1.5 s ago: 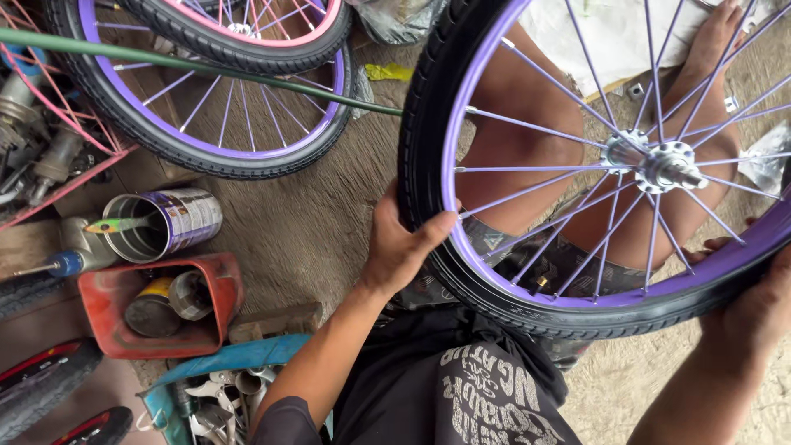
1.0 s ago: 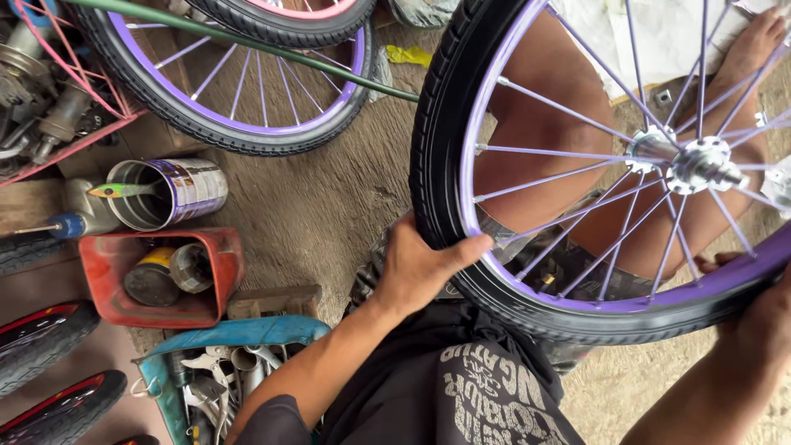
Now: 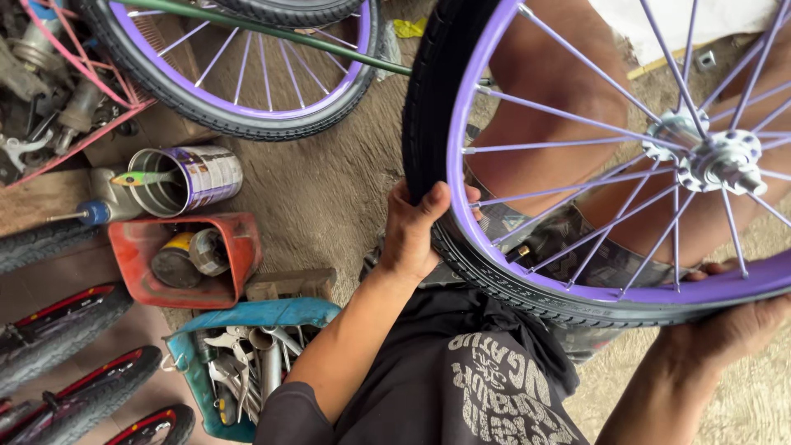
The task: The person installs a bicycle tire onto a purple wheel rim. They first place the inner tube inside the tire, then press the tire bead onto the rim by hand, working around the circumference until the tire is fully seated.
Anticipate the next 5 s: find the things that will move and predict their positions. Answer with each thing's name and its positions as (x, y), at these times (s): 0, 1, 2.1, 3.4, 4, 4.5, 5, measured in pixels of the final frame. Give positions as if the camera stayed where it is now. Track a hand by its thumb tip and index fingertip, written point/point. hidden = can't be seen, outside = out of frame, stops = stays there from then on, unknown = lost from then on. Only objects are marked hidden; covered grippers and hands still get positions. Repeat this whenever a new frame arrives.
purple bicycle wheel with black tire: (702, 153) (611, 209) (542, 237) (601, 217) (578, 228) (571, 229) (645, 225)
left hand: (439, 189)/(459, 181) (398, 362)/(423, 331) (348, 105)/(345, 87) (596, 8)/outside (532, 41)/(492, 21) (502, 16)/(465, 49) outside
right hand: outside/(741, 270) outside outside/(779, 155) outside (768, 270)/(742, 269) (729, 267)/(724, 282) outside

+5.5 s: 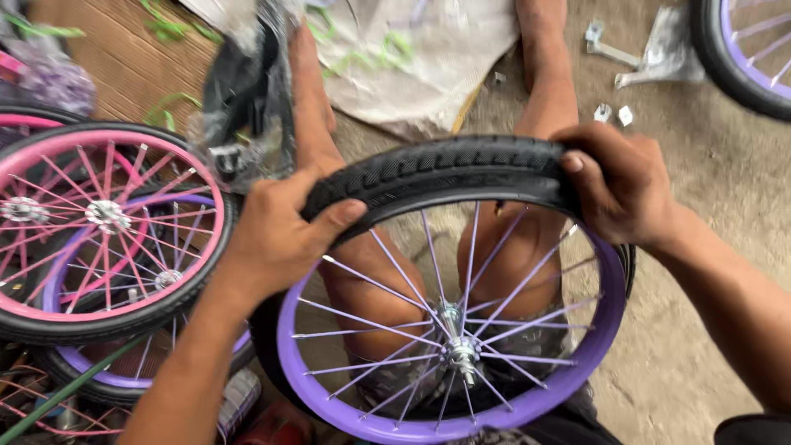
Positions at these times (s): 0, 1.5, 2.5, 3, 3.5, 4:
purple bicycle wheel with black tire: (451, 311) (422, 320) (452, 327) (456, 319) (462, 309) (472, 309)
left hand: (364, 207)/(340, 191) (333, 216)/(345, 226) (398, 247)/(358, 198) (387, 239)/(371, 197) (377, 209)/(398, 204) (383, 210)/(389, 181)
right hand: (562, 150)/(554, 145) (527, 130)/(536, 150) (425, 171)/(431, 132) (421, 198)/(426, 139) (420, 163)/(443, 149) (488, 153)/(511, 137)

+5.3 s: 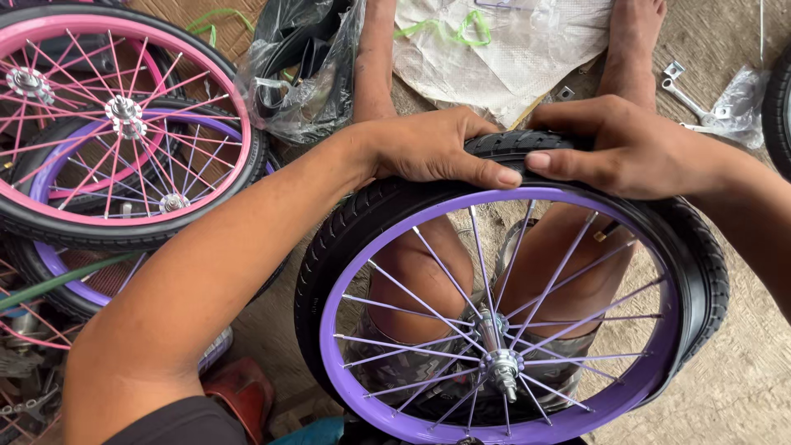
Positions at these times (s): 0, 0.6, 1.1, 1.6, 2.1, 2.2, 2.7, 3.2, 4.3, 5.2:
purple bicycle wheel with black tire: (498, 324) (482, 329) (479, 329) (475, 321) (467, 318) (468, 321) (475, 325) (482, 349) (488, 405) (575, 312)
left hand: (515, 187)/(495, 184) (567, 204)/(566, 147) (545, 212)/(511, 155) (544, 198)/(509, 178) (569, 178)/(525, 171) (570, 179)/(525, 169) (568, 187)/(525, 153) (527, 255)/(541, 196) (541, 328)/(538, 272) (387, 319)/(400, 274)
right hand: (532, 173)/(529, 159) (607, 235)/(644, 166) (577, 232)/(607, 169) (582, 219)/(582, 178) (584, 163)/(578, 151) (579, 155)/(580, 150) (632, 213)/(617, 197) (603, 356)/(635, 312) (630, 355)/(602, 289) (783, 324)/(738, 283)

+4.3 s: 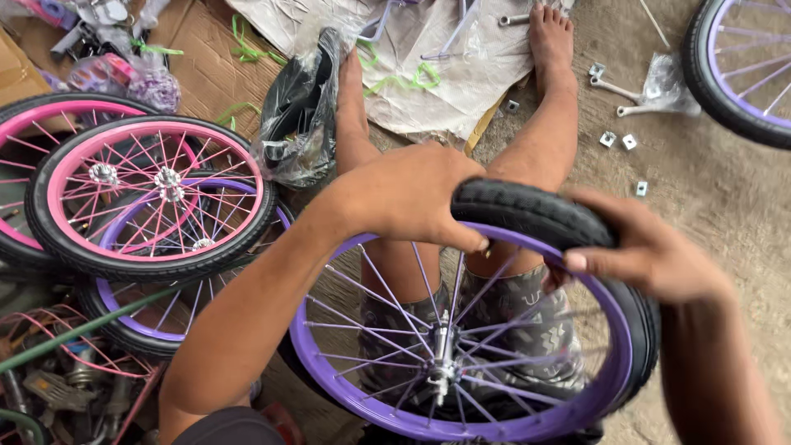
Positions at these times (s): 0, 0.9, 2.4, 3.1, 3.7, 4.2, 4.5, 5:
purple bicycle wheel with black tire: (455, 336) (541, 265) (533, 215) (497, 161) (476, 189) (476, 191) (476, 188) (462, 178)
left hand: (472, 245)/(468, 209) (370, 292)/(384, 263) (370, 227)/(370, 219) (375, 266)/(339, 203) (448, 315)/(467, 289) (488, 371)/(445, 279) (497, 382)/(445, 286) (480, 263)/(426, 219)
right hand: (568, 267)/(542, 226) (740, 238)/(695, 217) (772, 239)/(734, 212) (739, 163)/(699, 153) (695, 273)/(720, 177) (620, 379)/(604, 245) (609, 375)/(597, 247) (638, 234)/(592, 177)

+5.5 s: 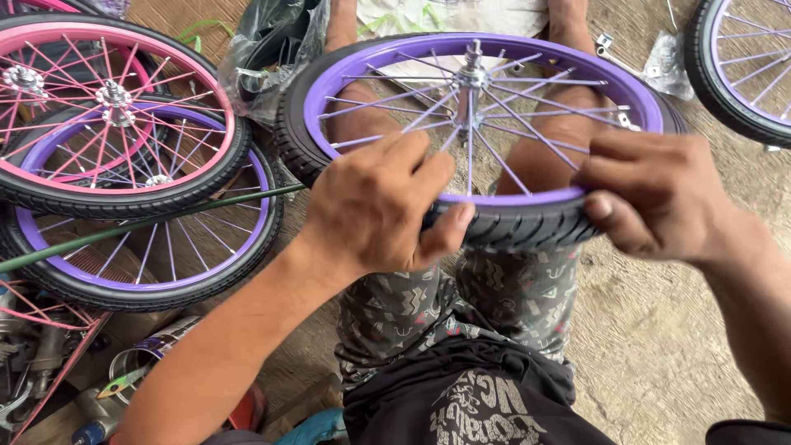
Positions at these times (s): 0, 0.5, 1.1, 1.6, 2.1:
purple bicycle wheel with black tire: (475, 121) (474, 90) (474, 96) (484, 43) (529, 41)
left hand: (475, 198)/(430, 174) (522, 288)/(465, 238) (521, 280)/(458, 238) (441, 105)/(396, 24) unknown
right hand: (604, 190)/(603, 187) (509, 287)/(526, 218) (513, 279)/(543, 232) (561, 84)/(560, 44) (539, 90)/(543, 76)

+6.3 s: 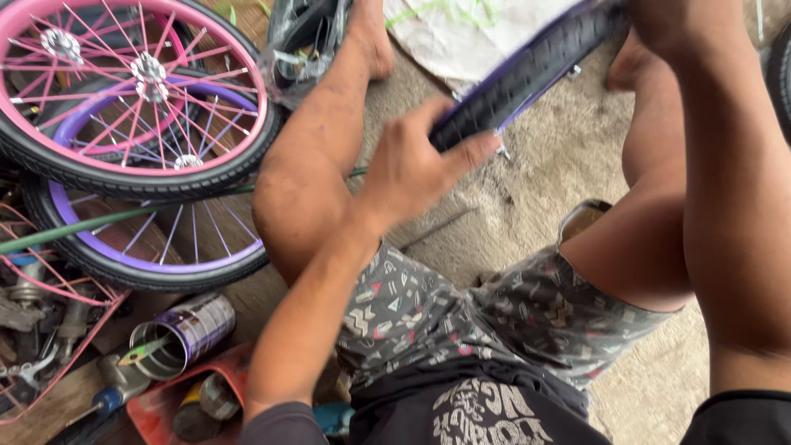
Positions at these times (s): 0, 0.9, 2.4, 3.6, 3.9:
purple bicycle wheel with black tire: (531, 77) (497, 128) (552, 162) (549, 164) (545, 166)
green air hose: (148, 208) (148, 208) (387, 224) (393, 230) (391, 229)
left hand: (499, 148)/(463, 143) (485, 310)/(489, 266) (573, 222)/(563, 210) (572, 232)/(557, 223) (582, 234)/(560, 225)
right hand: (586, 18)/(579, 26) (589, 116)/(590, 85) (610, 232)/(616, 208) (614, 240)/(615, 227) (608, 241)/(611, 222)

